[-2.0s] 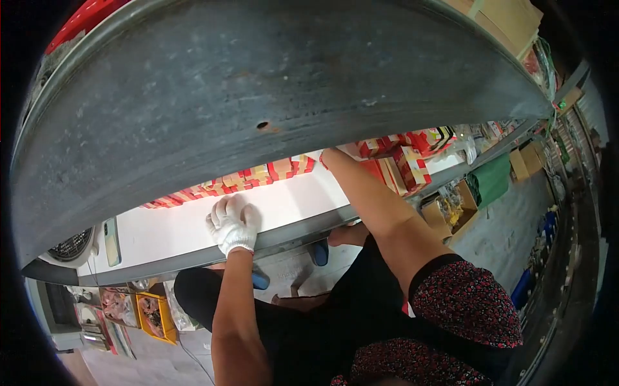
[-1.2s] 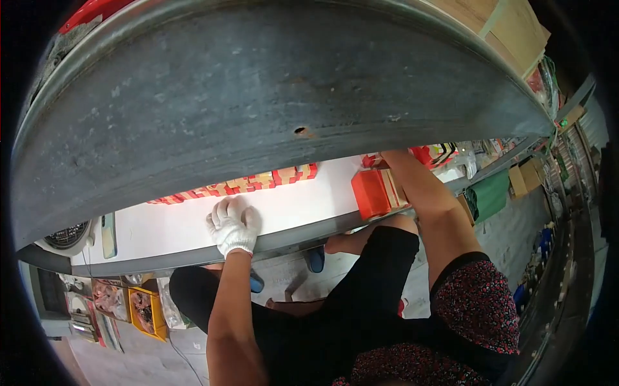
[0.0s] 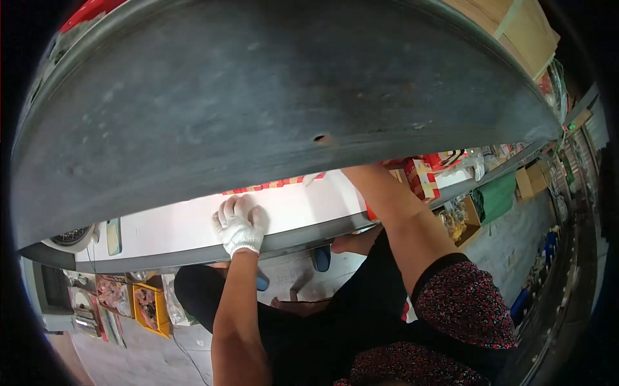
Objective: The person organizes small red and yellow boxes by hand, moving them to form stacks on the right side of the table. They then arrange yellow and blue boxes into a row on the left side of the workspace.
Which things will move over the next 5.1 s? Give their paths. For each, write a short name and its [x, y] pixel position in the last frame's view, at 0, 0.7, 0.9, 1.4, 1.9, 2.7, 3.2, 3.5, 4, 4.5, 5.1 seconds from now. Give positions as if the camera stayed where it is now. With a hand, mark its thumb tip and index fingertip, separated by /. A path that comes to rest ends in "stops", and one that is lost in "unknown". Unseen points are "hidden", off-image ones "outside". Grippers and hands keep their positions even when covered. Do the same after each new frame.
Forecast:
red box with tan tape: hidden hidden hidden [314, 167] [329, 161] [352, 155] hidden hidden hidden hidden hidden
red box with tan tape: hidden hidden hidden hidden hidden [294, 159] [288, 165] [315, 161] [358, 151] [373, 154] [373, 154]
left hand: [256, 211]/[244, 200] [256, 211]/[243, 199] [255, 210]/[242, 199] [256, 211]/[241, 199] [256, 211]/[242, 199] [254, 211]/[240, 199] [256, 211]/[243, 199] [256, 210]/[242, 200] [255, 211]/[242, 199] [264, 219]/[248, 204] [296, 182]/[299, 132]

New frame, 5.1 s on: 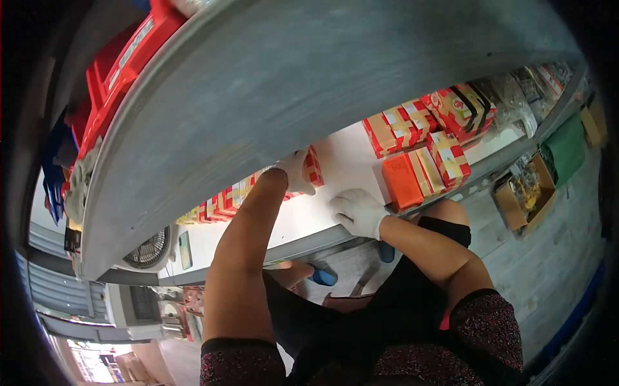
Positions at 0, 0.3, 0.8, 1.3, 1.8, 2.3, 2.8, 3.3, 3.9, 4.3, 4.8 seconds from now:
red box with tan tape: [311, 166] [313, 165] [367, 154] [366, 155] [368, 159] hidden hidden hidden hidden hidden hidden
red box with tan tape: hidden hidden hidden hidden [315, 182] [363, 154] [367, 145] [365, 150] [365, 150] hidden hidden
red and yellow taped box: hidden hidden hidden hidden hidden hidden hidden [285, 180] [285, 179] [362, 149] [367, 148]
left hand: [311, 188]/[304, 140] [312, 190]/[312, 140] [375, 169]/[353, 130] [371, 166]/[349, 135] [315, 192]/[321, 145] [364, 166]/[348, 117] [379, 162]/[353, 130] [287, 195]/[288, 137] [289, 193]/[288, 141] [358, 165]/[344, 116] [375, 163]/[350, 112]

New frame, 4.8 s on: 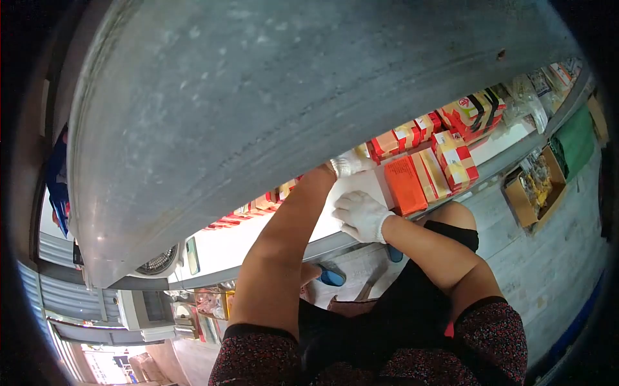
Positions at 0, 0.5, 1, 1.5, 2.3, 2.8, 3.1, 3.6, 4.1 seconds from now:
red box with tan tape: hidden hidden [291, 188] [344, 171] [345, 169] [345, 169] hidden hidden hidden
red and yellow taped box: hidden hidden hidden hidden hidden [305, 184] [345, 169] [340, 162] [343, 160]
left hand: [376, 167]/[348, 113] [345, 184]/[333, 123] [292, 204]/[294, 153] [353, 184]/[334, 138] [330, 200]/[322, 148] [307, 202]/[304, 152] [339, 175]/[329, 124] [351, 179]/[326, 156] [348, 176]/[328, 150]
right hand: [344, 228]/[338, 216] [345, 229]/[337, 216] [345, 228]/[337, 216] [345, 227]/[340, 215] [342, 227]/[336, 216] [344, 228]/[338, 215] [345, 228]/[339, 215] [346, 213]/[347, 195] [345, 204]/[349, 184]

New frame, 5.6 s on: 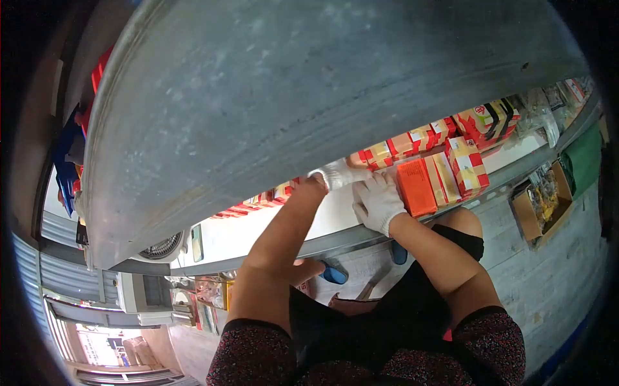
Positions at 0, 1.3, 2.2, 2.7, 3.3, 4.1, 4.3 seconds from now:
red box with tan tape: hidden hidden [291, 199] [311, 188] [333, 174] stops
left hand: [369, 179]/[339, 126] [341, 189]/[333, 142] [297, 206]/[303, 158] [310, 198]/[304, 147] [345, 184]/[320, 145] [264, 207]/[268, 156] [268, 206]/[270, 155]

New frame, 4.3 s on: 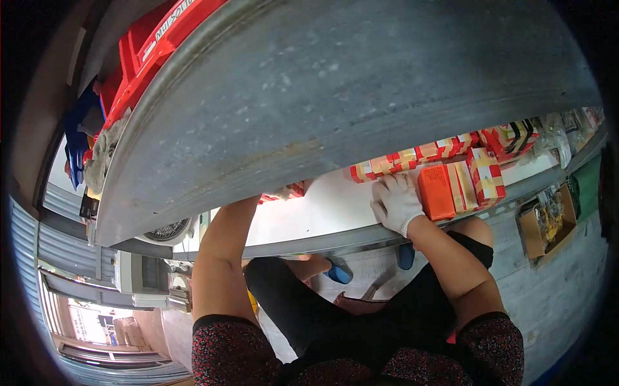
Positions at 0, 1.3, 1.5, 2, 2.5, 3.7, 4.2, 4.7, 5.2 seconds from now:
left hand: [289, 196]/[295, 146] [304, 195]/[311, 151] [289, 196]/[302, 150] [326, 192]/[320, 154] [350, 188]/[343, 167] [274, 225]/[263, 215] stops
right hand: [375, 205]/[378, 187] [376, 204]/[379, 189] [376, 205]/[378, 186] [375, 203]/[379, 188] [373, 202]/[375, 184] [360, 177]/[366, 182] [358, 172]/[365, 182] [333, 200]/[343, 197] [291, 203]/[287, 157]

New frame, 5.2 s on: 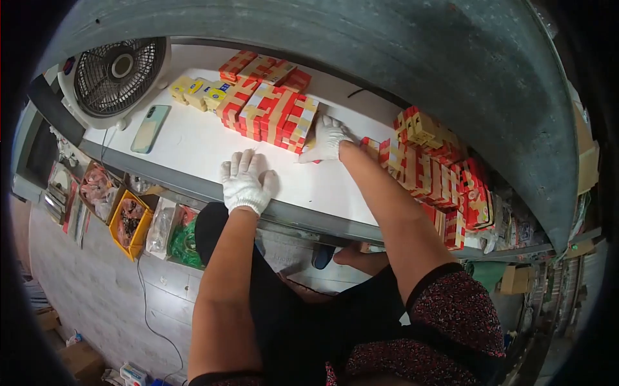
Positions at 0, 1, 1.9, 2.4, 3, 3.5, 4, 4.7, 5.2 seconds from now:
red box with tan tape: [313, 148] [363, 164] [327, 169] stops
red box with tan tape: [303, 123] [303, 123] [323, 141] [348, 157] [356, 160] hidden hidden hidden hidden
red box with tan tape: hidden hidden [300, 126] [300, 126] [296, 130] [342, 156] [346, 145] hidden hidden
red box with tan tape: hidden hidden hidden hidden hidden [297, 131] [297, 131] [323, 137] [350, 152]
right hand: [302, 162]/[321, 116] [362, 179]/[360, 136] [319, 156]/[319, 103] [349, 181]/[344, 140] [290, 145]/[303, 95] [339, 171]/[337, 122] [338, 166]/[338, 115] [318, 158]/[327, 109] [370, 175]/[371, 127]

